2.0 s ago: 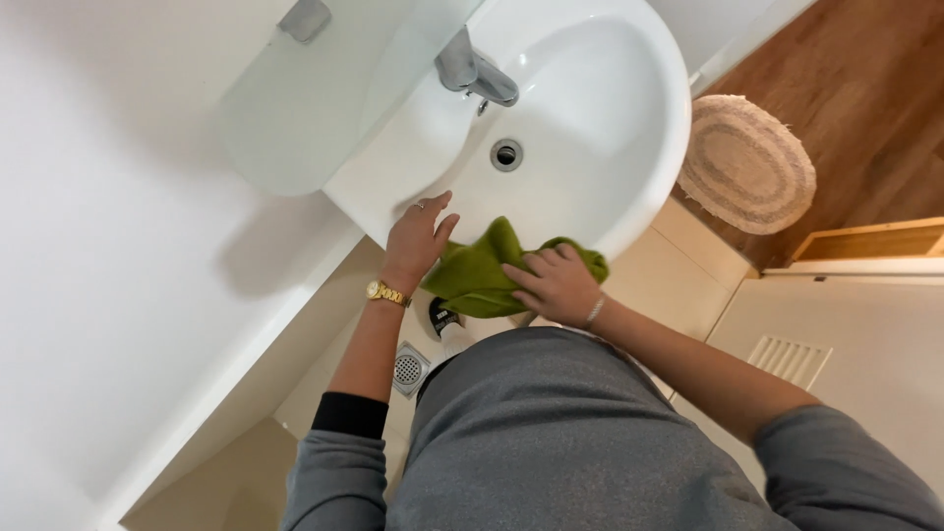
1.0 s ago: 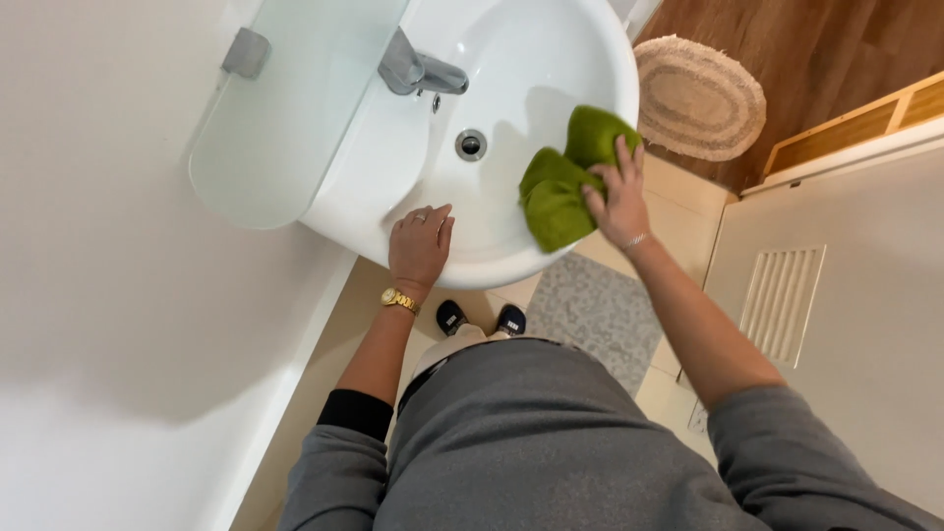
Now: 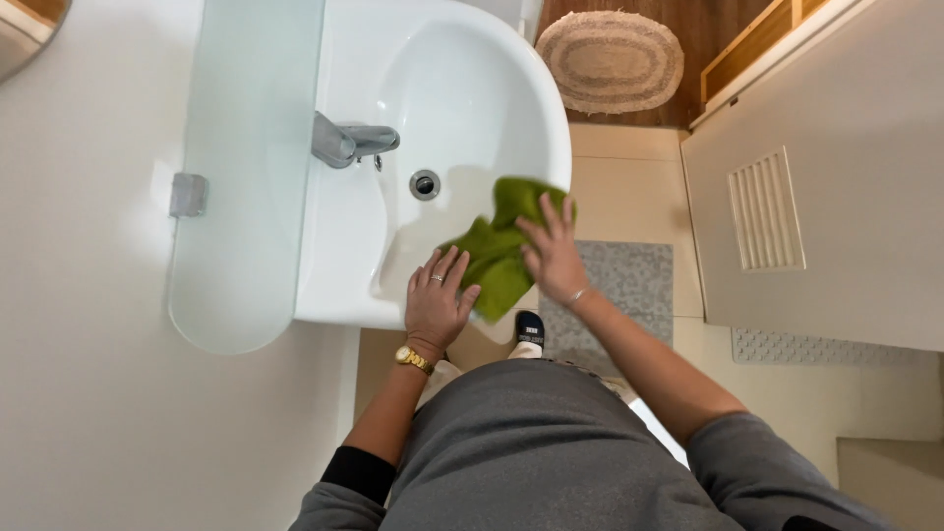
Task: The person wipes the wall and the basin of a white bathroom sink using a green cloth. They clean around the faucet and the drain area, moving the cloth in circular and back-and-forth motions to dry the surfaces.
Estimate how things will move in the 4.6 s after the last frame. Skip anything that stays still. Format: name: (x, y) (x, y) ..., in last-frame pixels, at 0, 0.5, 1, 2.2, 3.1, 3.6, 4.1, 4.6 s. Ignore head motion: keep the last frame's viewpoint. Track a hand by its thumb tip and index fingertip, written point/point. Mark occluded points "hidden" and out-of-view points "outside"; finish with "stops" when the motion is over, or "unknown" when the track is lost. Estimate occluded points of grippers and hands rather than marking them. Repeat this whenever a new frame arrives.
green cloth: (501, 243) (525, 170) (501, 236) (523, 172) (509, 223) (520, 185) (490, 265) (414, 299)
left hand: (480, 287)/(468, 254) (478, 287)/(465, 251) (480, 286)/(464, 249) (519, 296)/(506, 252) (525, 296)/(518, 252) (523, 299)/(515, 254) (523, 309)/(518, 258) (422, 339)/(419, 300)
right hand: (522, 246)/(516, 220) (526, 195)/(540, 154) (506, 242)/(515, 221) (534, 174)/(542, 144) (526, 226)/(533, 196) (533, 190)/(537, 164) (559, 280)/(543, 255) (512, 262)/(508, 233)

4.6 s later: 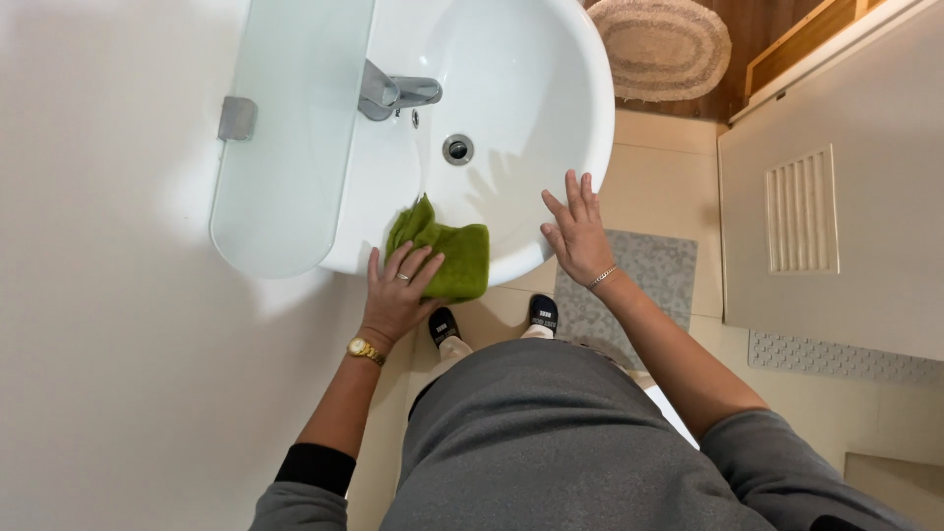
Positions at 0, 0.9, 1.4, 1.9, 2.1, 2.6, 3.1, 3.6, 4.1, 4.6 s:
green cloth: (440, 254) (441, 251) (504, 243) (540, 209) (557, 169) (500, 237) (546, 208) (566, 184) (525, 223) (587, 120)
left hand: (444, 295)/(445, 254) (460, 291)/(456, 250) (491, 220)/(483, 194) (468, 233)/(464, 207) (480, 245)/(475, 219) stops
right hand: (542, 224)/(540, 194) (558, 218)/(549, 185) (511, 256)/(506, 212) (519, 231)/(518, 216) (556, 185)/(555, 174) (517, 275)/(508, 256) (545, 238)/(549, 222) (577, 204)/(575, 186) (519, 258)/(538, 243) (591, 143)/(611, 99)

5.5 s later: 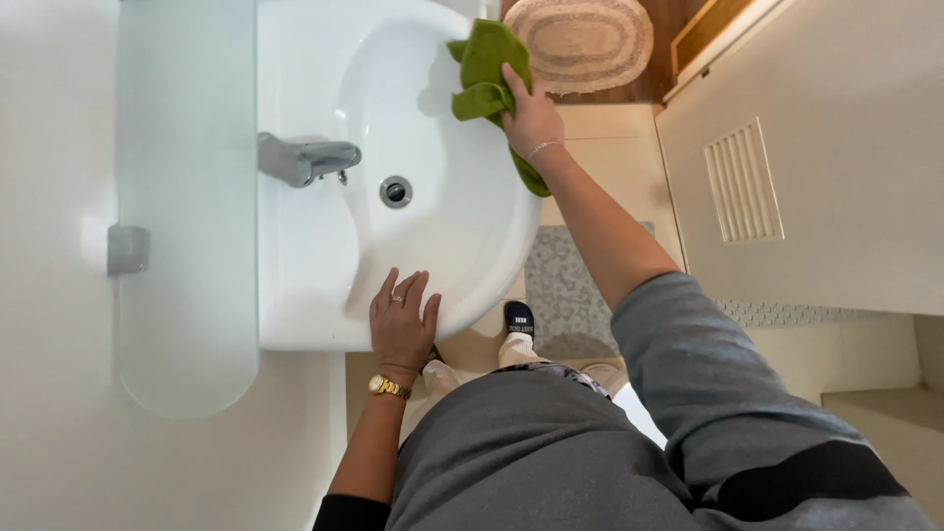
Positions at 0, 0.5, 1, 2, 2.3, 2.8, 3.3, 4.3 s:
green cloth: (496, 86) (505, 206) (500, 96) (511, 127) (503, 229) (504, 216) (485, 67) (472, 274)
right hand: (506, 115)/(505, 66) (509, 234)/(518, 185) (511, 121)/(514, 73) (521, 150)/(533, 104) (516, 258)/(498, 219) (513, 234)/(504, 196) (497, 82)/(507, 45) (473, 310)/(453, 280)

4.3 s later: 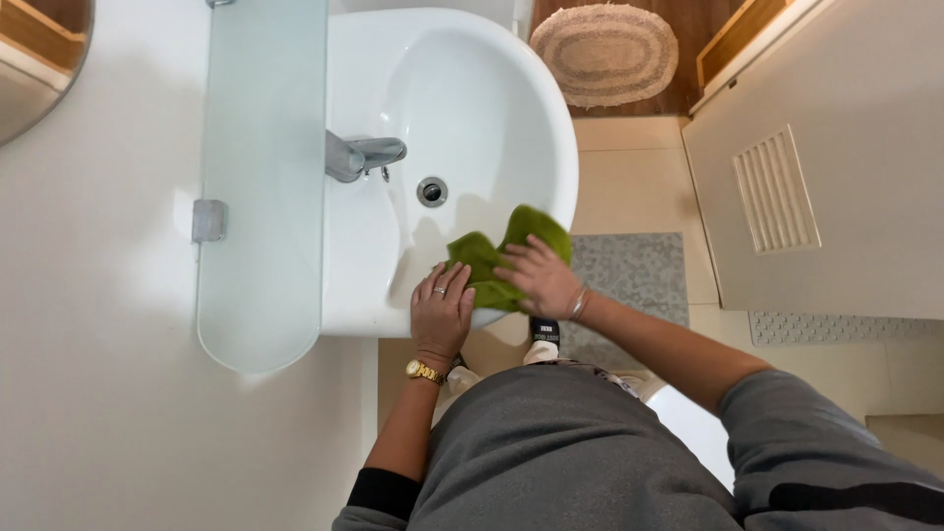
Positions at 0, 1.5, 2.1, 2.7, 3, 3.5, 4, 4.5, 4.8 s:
green cloth: (506, 263) (544, 156) (542, 196) (523, 256) (522, 264) (426, 312) (517, 273) (416, 311) (505, 290)
left hand: (471, 289)/(468, 266) (525, 294)/(512, 261) (526, 295)/(515, 261) (537, 280)/(525, 241) (535, 297)/(529, 257) (426, 348)/(429, 303) (550, 277)/(530, 236) (449, 329)/(437, 294) (540, 279)/(527, 250)
right hand: (507, 297)/(488, 269) (551, 180)/(548, 142) (550, 215)/(544, 180) (530, 297)/(521, 252) (577, 208)/(580, 177) (547, 190)/(575, 153) stops

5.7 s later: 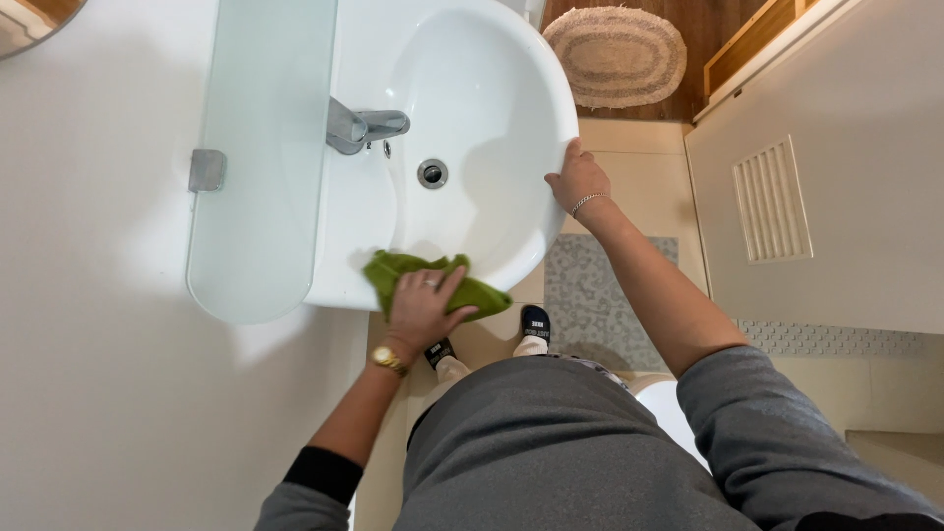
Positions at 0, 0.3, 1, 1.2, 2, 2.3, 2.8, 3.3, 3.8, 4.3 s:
green cloth: (431, 288) (507, 256) (436, 296) (430, 293) (463, 294) (509, 268) (514, 268) (543, 184) (525, 232) (545, 151)
left hand: (479, 308)/(468, 267) (546, 269)/(545, 224) (412, 277)/(402, 249) (460, 270)/(455, 247) (668, 482)/(703, 453) (670, 487)/(695, 450) (536, 282)/(532, 239) (500, 283)/(476, 249) (513, 275)/(493, 231) (516, 277)/(496, 238)
right hand: (549, 176)/(578, 144) (548, 175)/(577, 143) (455, 306)/(426, 272) (479, 311)/(453, 294) (481, 326)/(459, 294) (515, 263)/(509, 242) (519, 265)/(511, 253) (560, 172)/(550, 154) (514, 238)/(548, 193) (543, 156)/(579, 113)

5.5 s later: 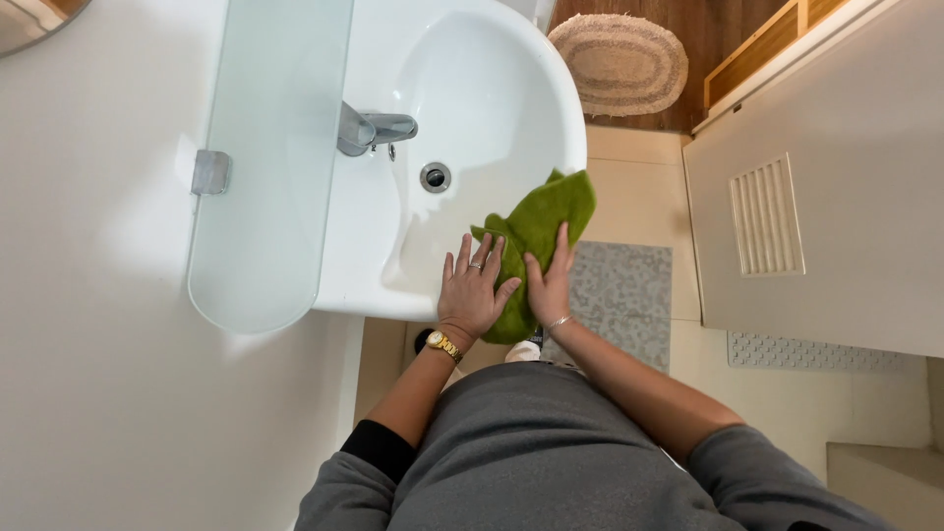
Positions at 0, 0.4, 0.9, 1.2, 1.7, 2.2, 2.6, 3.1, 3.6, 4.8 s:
green cloth: (531, 248) (558, 163) (543, 227) (525, 258) (440, 294) (522, 258) (458, 295) (517, 269) (488, 262) (507, 297)
left hand: (520, 279)/(502, 240) (517, 280)/(502, 240) (514, 270)/(497, 229) (548, 295)/(530, 247) (436, 329)/(427, 279) (547, 292)/(522, 246) (450, 325)/(445, 285) (528, 302)/(511, 260) (473, 243)/(480, 235) (469, 267)/(464, 254)
right hand: (530, 252)/(568, 215) (554, 161)/(579, 120) (537, 220)/(566, 183) (563, 251)/(551, 244) (560, 171)/(594, 142) (568, 169)/(596, 138) (567, 172)/(597, 140) (564, 176)/(592, 143) (530, 256)/(542, 198) (515, 311)/(503, 285)

